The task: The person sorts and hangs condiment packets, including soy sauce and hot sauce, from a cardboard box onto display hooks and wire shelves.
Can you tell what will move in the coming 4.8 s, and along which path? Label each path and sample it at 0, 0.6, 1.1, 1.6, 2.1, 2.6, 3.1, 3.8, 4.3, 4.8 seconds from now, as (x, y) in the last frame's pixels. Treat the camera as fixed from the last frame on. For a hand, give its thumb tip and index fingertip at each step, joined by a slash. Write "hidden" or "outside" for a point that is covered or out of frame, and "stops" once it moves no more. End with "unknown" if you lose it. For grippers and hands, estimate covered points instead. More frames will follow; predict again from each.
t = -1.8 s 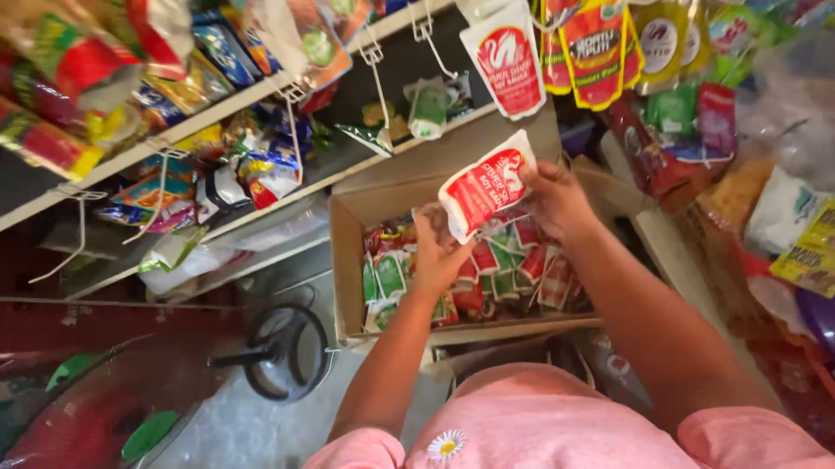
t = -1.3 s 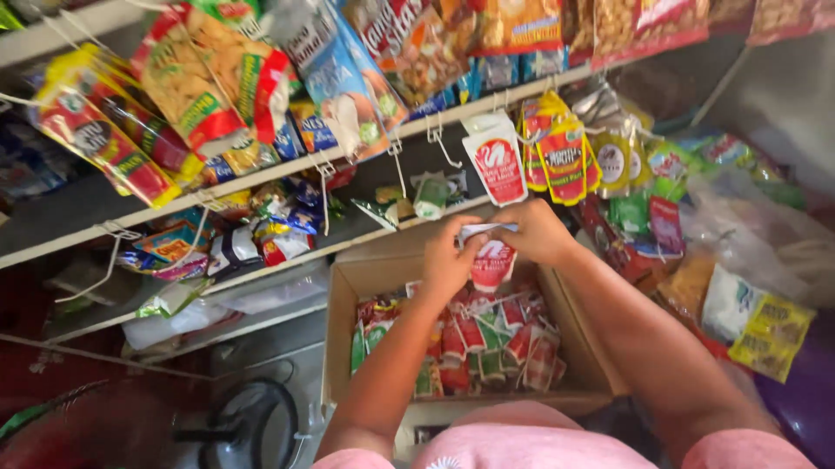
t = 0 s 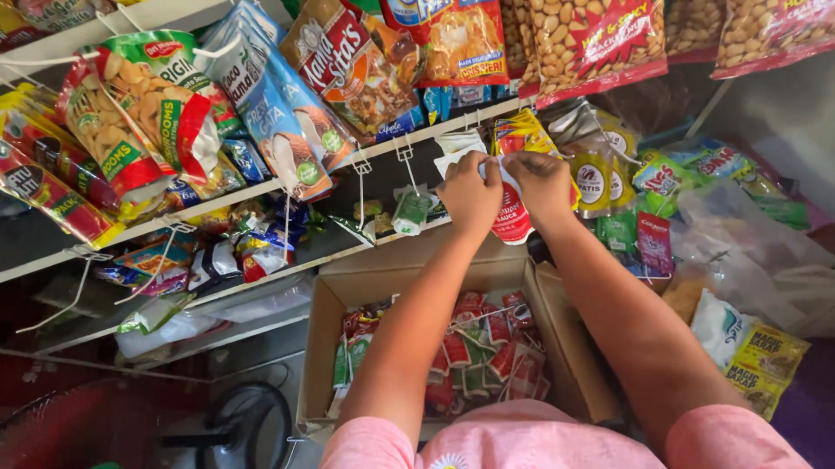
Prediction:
red and white soy sauce pouch: (510, 208) (492, 204) (484, 217) hidden hidden hidden hidden (472, 186) (472, 186) hidden
red and white soy sauce pouch: hidden hidden hidden hidden hidden hidden (461, 370) (471, 302) (509, 226) (505, 208)
left hand: (492, 161)/(488, 162) (479, 156)/(472, 159) (467, 184)/(461, 169) (435, 323)/(436, 310) (442, 368)/(439, 353) (445, 372)/(446, 364) (460, 398)/(466, 381) (456, 263)/(450, 249) (500, 199)/(496, 195) (493, 163)/(484, 170)
right hand: (510, 161)/(507, 159) (500, 185)/(495, 170) (491, 195)/(485, 188) (472, 311)/(467, 306) (464, 371)/(464, 373) (470, 373)/(465, 380) (464, 362)/(460, 361) (470, 281)/(467, 282) (521, 191)/(518, 186) (509, 162)/(507, 158)

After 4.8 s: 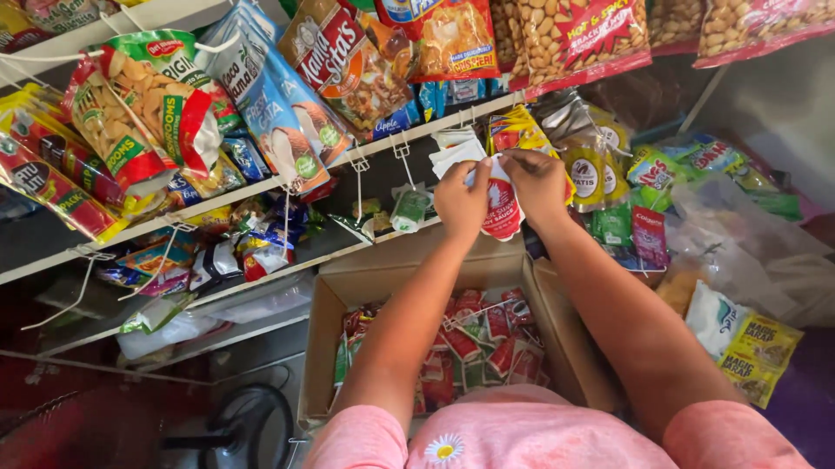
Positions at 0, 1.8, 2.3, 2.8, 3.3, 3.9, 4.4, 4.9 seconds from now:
red and white soy sauce pouch: (501, 202) (462, 194) hidden hidden hidden hidden (449, 207) (449, 207)
red and white soy sauce pouch: hidden hidden hidden hidden hidden (457, 368) (459, 328) (487, 282)
left hand: (489, 160)/(481, 167) (468, 200)/(462, 202) (443, 320)/(447, 312) (442, 343)/(440, 336) (446, 345)/(445, 334) (444, 368)/(444, 365) (462, 377)/(462, 368) (474, 258)/(471, 239)
right hand: (504, 159)/(502, 156) (491, 210)/(483, 192) (470, 305)/(461, 298) (459, 369)/(460, 366) (459, 378)/(458, 372) (464, 351)/(459, 364) (468, 318)/(462, 311) (492, 257)/(486, 260)

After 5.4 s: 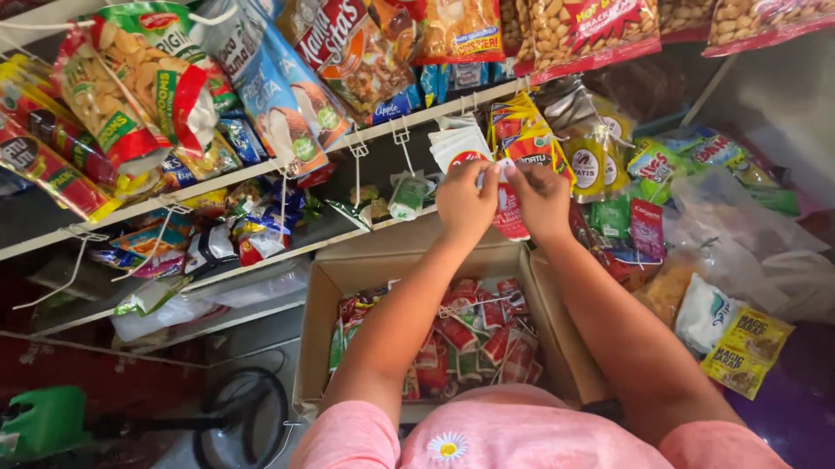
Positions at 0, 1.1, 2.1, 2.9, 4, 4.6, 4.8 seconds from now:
red and white soy sauce pouch: (510, 205) (495, 182) hidden hidden hidden hidden (458, 217)
small red soy sauce pouch: (461, 302) (461, 302) (461, 302) (461, 302) (459, 325) (468, 347) (474, 333)
left hand: (496, 166)/(491, 167) (483, 147)/(474, 156) (460, 214)/(451, 201) (439, 355)/(436, 337) (468, 340)/(459, 340) (468, 368)/(472, 364) (472, 362)/(474, 356)
right hand: (511, 169)/(508, 173) (504, 156)/(501, 153) (524, 211)/(537, 200) (449, 358)/(448, 350) (469, 361)/(468, 351) (482, 337)/(475, 338) (492, 318)/(489, 319)

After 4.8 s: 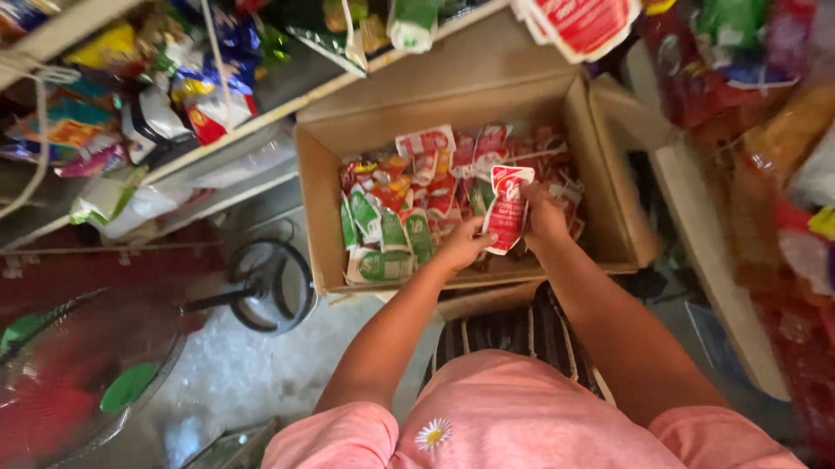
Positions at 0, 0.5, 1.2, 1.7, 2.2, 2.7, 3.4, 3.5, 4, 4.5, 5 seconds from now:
small red soy sauce pouch: (506, 208) (522, 148) (548, 61) (543, 55) (511, 70) (485, 57) (506, 91) stops
small red soy sauce pouch: (519, 200) (519, 200) (519, 200) (519, 200) (519, 200) (519, 200) (519, 200) (519, 200) (519, 200) (519, 200) (499, 208)
left hand: (499, 235)/(500, 227) (505, 100)/(493, 63) outside outside outside outside (463, 149)/(463, 134) (463, 174)/(465, 161) (453, 244)/(451, 236) (475, 250)/(474, 243) (494, 232)/(490, 230)
right hand: (524, 183)/(520, 184) (531, 98)/(526, 108) outside outside outside outside (489, 149)/(487, 137) (483, 167)/(481, 161) (473, 245)/(476, 241) (501, 238)/(501, 233) (511, 242)/(508, 235)

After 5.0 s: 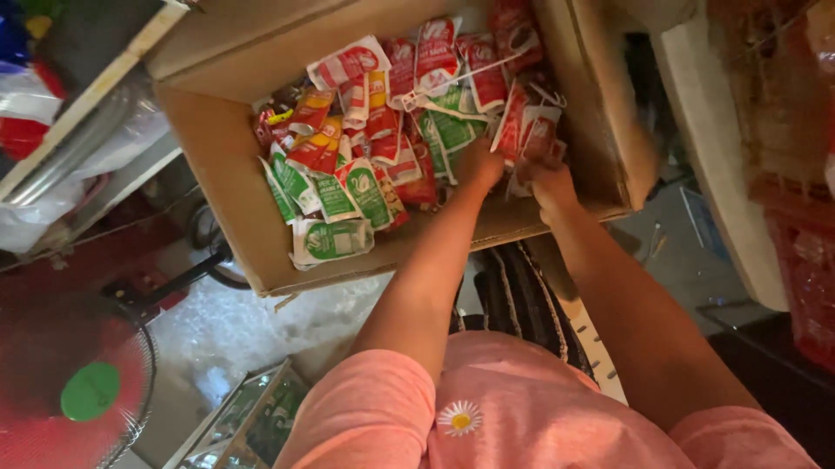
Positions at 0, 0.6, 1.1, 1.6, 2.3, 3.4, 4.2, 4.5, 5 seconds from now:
small red soy sauce pouch: (510, 124) (478, 182) hidden hidden hidden hidden hidden hidden hidden
small red soy sauce pouch: (538, 138) (538, 138) (538, 138) (538, 138) (538, 138) (538, 138) (519, 121) (514, 137) (507, 133)
white wire display hook: (540, 107) (540, 107) (540, 107) (540, 107) (540, 107) (540, 107) (540, 107) (540, 107) (481, 104)
left hand: (502, 150)/(495, 148) (467, 190)/(455, 181) (413, 85)/outside unknown
right hand: (526, 164)/(522, 154) (506, 120)/(491, 111) outside outside outside outside (527, 134)/(528, 114) (516, 146)/(518, 131) (516, 122)/(506, 113)

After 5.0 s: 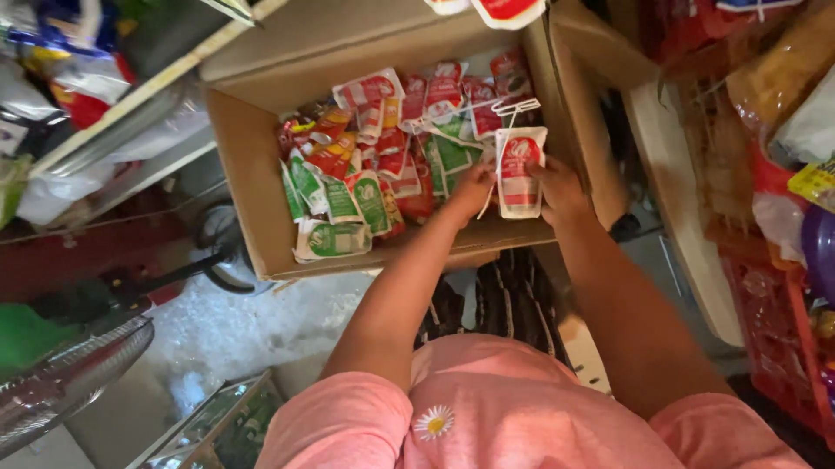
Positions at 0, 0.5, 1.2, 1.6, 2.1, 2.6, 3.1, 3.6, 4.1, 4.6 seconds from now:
small red soy sauce pouch: (519, 172) (522, 136) (500, 45) outside outside outside outside hidden hidden hidden
white wire display hook: (504, 146) (498, 149) (488, 154) stops
left hand: (499, 171)/(501, 174) (484, 125)/(485, 111) (495, 11)/outside outside outside outside outside (458, 143)/(455, 134) (470, 221)/(466, 211) (474, 216)/(471, 208)
right hand: (529, 163)/(521, 154) (533, 141)/(530, 132) outside outside outside outside outside (474, 162)/(473, 154) (512, 177)/(512, 161) (495, 187)/(515, 178)

